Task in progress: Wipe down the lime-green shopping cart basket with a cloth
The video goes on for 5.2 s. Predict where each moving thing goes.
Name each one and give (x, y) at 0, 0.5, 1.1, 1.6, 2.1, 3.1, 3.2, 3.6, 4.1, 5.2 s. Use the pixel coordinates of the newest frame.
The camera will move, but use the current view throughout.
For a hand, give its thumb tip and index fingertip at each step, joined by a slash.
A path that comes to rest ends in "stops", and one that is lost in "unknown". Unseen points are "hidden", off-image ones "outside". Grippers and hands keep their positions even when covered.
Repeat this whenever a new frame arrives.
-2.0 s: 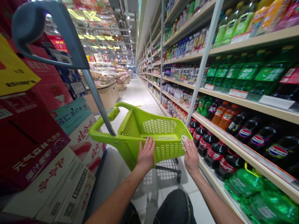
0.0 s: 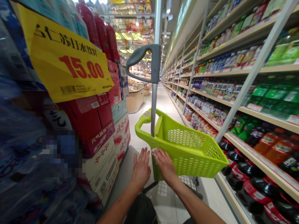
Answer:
lime-green shopping cart: (183, 148) (183, 147) (184, 145) (189, 143) (188, 140) (181, 136) (178, 135) (173, 136) stops
small white cloth: (155, 152) (155, 151) (157, 139) (173, 138) (186, 97) (184, 139) (190, 140) (183, 140) (183, 134) (166, 134)
left hand: (147, 166)/(149, 152) (144, 147)/(144, 134) (152, 145)/(154, 134) (162, 147)/(165, 137) (169, 143)/(170, 136) (183, 149)/(181, 138) (182, 150)/(179, 136) (181, 149)/(177, 134) (173, 146)/(174, 134) (169, 138)/(168, 130)
right hand: (159, 161)/(152, 157) (160, 156)/(153, 150) (163, 146)/(159, 137) (178, 149)/(172, 138) (187, 116)/(183, 106) (192, 149)/(187, 139) (197, 150)/(191, 140) (192, 153)/(185, 142) (189, 145)/(183, 134) (192, 145)/(187, 139)

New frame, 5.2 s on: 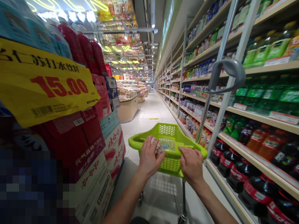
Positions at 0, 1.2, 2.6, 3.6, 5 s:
lime-green shopping cart: (167, 148) (171, 148) (175, 147) (175, 149) (164, 149)
small white cloth: (156, 146) (171, 142) (171, 143) (171, 141) (145, 145)
left hand: (160, 150)/(158, 141) (169, 143)/(171, 136) (171, 146)/(174, 139) (170, 144)/(173, 138) (147, 145)/(151, 140)
right hand: (183, 154)/(179, 148) (199, 156)/(193, 151) (197, 154)/(193, 152) (190, 156)/(186, 150) (190, 146)/(186, 145)

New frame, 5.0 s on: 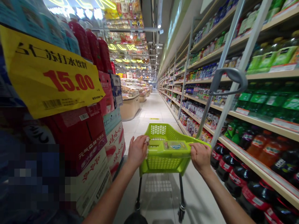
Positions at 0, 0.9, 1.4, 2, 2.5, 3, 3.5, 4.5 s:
lime-green shopping cart: (164, 148) (160, 147) (160, 150) (161, 154) (166, 156) (167, 159) (165, 158) (164, 154)
small white cloth: (147, 142) (163, 147) (174, 149) (159, 151) (150, 153) (140, 155) (153, 156) (222, 161)
left hand: (149, 143)/(152, 138) (163, 150)/(167, 145) (169, 154)/(173, 148) (161, 155)/(165, 149) (152, 158)/(156, 151) (136, 160)/(141, 154) (146, 163)/(153, 158) (170, 164)/(168, 151)
right hand: (191, 146)/(187, 146) (180, 156)/(174, 151) (189, 159)/(184, 155) (195, 159)/(192, 154) (186, 161)/(185, 155) (186, 163)/(185, 157) (184, 164)/(182, 158) (219, 165)/(219, 153)

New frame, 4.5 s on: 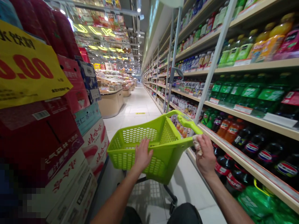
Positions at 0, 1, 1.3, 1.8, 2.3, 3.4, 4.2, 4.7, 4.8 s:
lime-green shopping cart: (149, 147) (147, 145) (148, 146) (147, 146) (149, 147) (154, 143) (151, 137) (152, 135) (153, 134)
small white cloth: (197, 145) (191, 141) (179, 150) (170, 146) (158, 155) (129, 161) (139, 148) (148, 142) (152, 147)
left hand: (154, 155)/(152, 144) (144, 159)/(144, 145) (144, 160)/(144, 145) (139, 161)/(140, 147) (132, 165)/(134, 149) (107, 174)/(113, 158) (122, 158)/(127, 147) (131, 155)/(134, 144) (131, 155)/(134, 144)
right hand: (196, 148)/(195, 138) (191, 153)/(186, 143) (185, 159)/(176, 150) (175, 160)/(167, 153) (161, 165)/(152, 160) (132, 171)/(124, 167) (142, 158)/(136, 155) (149, 151)/(143, 146) (151, 152)/(145, 147)

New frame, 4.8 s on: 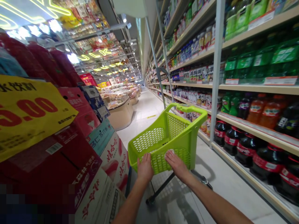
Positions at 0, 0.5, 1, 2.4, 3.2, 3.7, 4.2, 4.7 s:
lime-green shopping cart: (166, 139) (165, 143) (163, 144) (159, 153) (161, 152) (166, 148) (172, 150) (179, 158)
small white cloth: (169, 154) (176, 147) (179, 136) (200, 125) (182, 139) (181, 138) (182, 145) (178, 168)
left hand: (148, 167)/(149, 154) (158, 165)/(159, 151) (156, 165)/(157, 151) (153, 174)/(155, 158) (156, 176)/(157, 158) (157, 176)/(158, 159) (149, 186)/(148, 167) (174, 212)/(163, 181)
right hand: (169, 159)/(161, 155) (179, 155)/(171, 150) (183, 146)/(175, 141) (204, 129)/(195, 127) (187, 142)/(180, 139) (185, 145)/(178, 142) (188, 153)/(177, 148) (185, 171)/(174, 164)

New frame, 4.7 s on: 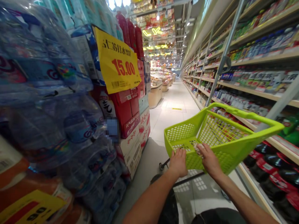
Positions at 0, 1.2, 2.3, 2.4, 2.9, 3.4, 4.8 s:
lime-green shopping cart: (206, 141) (199, 149) (192, 140) (192, 140) (190, 142) (188, 143) (182, 140)
small white cloth: (199, 149) (209, 173) (194, 163) (196, 159) (195, 166) (189, 163) (194, 162)
left hand: (187, 169)/(184, 150) (190, 173)/(191, 164) (190, 164)/(194, 159) (197, 162)/(199, 156) (190, 164)/(195, 161) (189, 167)/(193, 165) (188, 162)/(194, 160)
right hand: (205, 154)/(197, 145) (216, 182)/(206, 170) (203, 169)/(199, 157) (197, 164)/(196, 153) (213, 175)/(207, 162) (206, 168)/(203, 165) (205, 170)/(200, 152)

